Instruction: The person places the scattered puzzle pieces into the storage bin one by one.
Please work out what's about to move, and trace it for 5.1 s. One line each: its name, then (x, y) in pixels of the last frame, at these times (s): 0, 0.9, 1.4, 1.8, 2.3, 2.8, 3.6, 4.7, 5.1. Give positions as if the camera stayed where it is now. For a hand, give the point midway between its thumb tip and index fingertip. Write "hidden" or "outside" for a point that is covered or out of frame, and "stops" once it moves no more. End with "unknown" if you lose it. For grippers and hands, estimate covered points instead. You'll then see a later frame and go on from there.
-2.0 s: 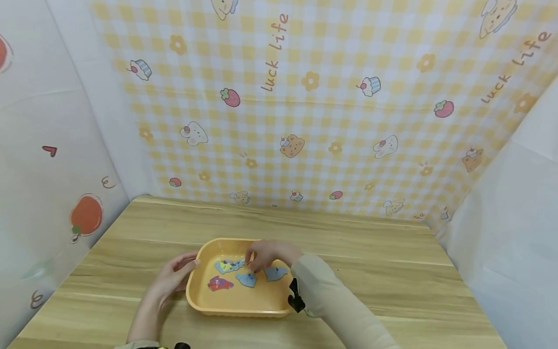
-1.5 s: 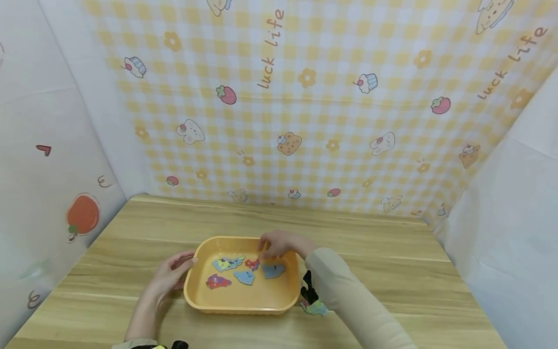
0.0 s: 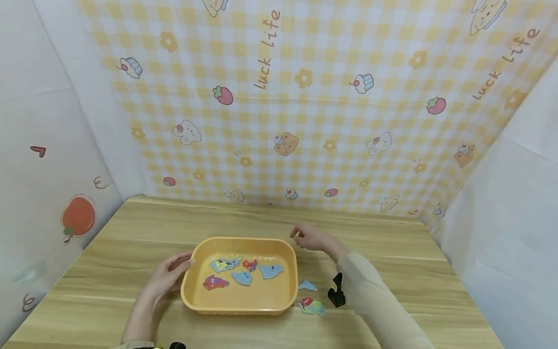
small light blue puzzle piece: (308, 285) (308, 285) (307, 286) (307, 286) (306, 286) (307, 285) (311, 275) (310, 257) (310, 253)
right hand: (290, 241) (299, 280) (301, 286) (301, 287) (301, 288) (302, 288) (306, 275) (308, 256) (307, 252)

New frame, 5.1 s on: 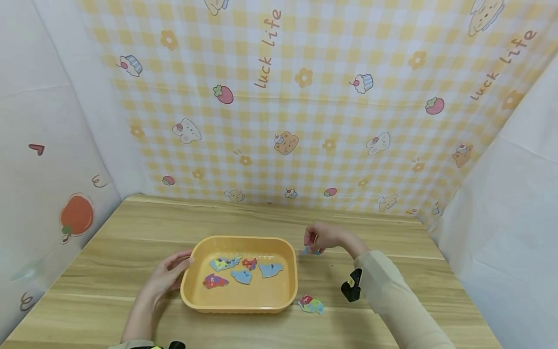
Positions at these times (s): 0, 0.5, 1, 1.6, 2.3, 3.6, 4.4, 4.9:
small light blue puzzle piece: (310, 252) (303, 247) (287, 249) (274, 262) (272, 282) stops
right hand: (306, 251) (299, 248) (284, 250) (273, 263) (269, 282) (262, 264) (279, 250) (287, 247)

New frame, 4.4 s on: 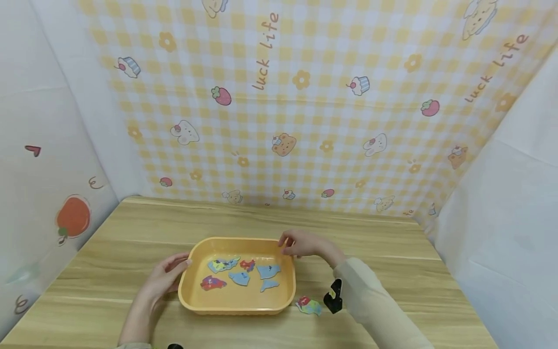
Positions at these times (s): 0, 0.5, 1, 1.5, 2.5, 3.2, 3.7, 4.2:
right hand: (277, 251) (285, 248) (293, 258) (296, 272) (297, 301) (301, 309) stops

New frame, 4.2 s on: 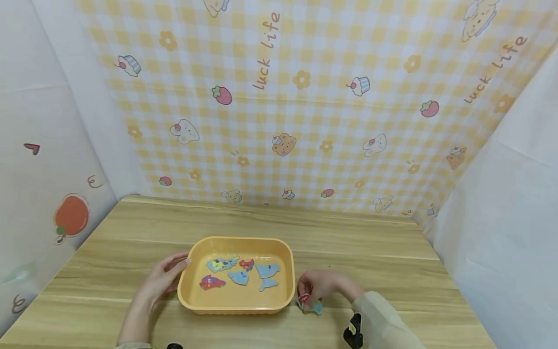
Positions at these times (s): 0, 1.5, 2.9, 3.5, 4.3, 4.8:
red, green and blue puzzle piece: (310, 303) (306, 271) (265, 274) (250, 287) (244, 295) (243, 295)
right hand: (302, 308) (299, 273) (258, 275) (246, 286) (239, 294) (236, 292)

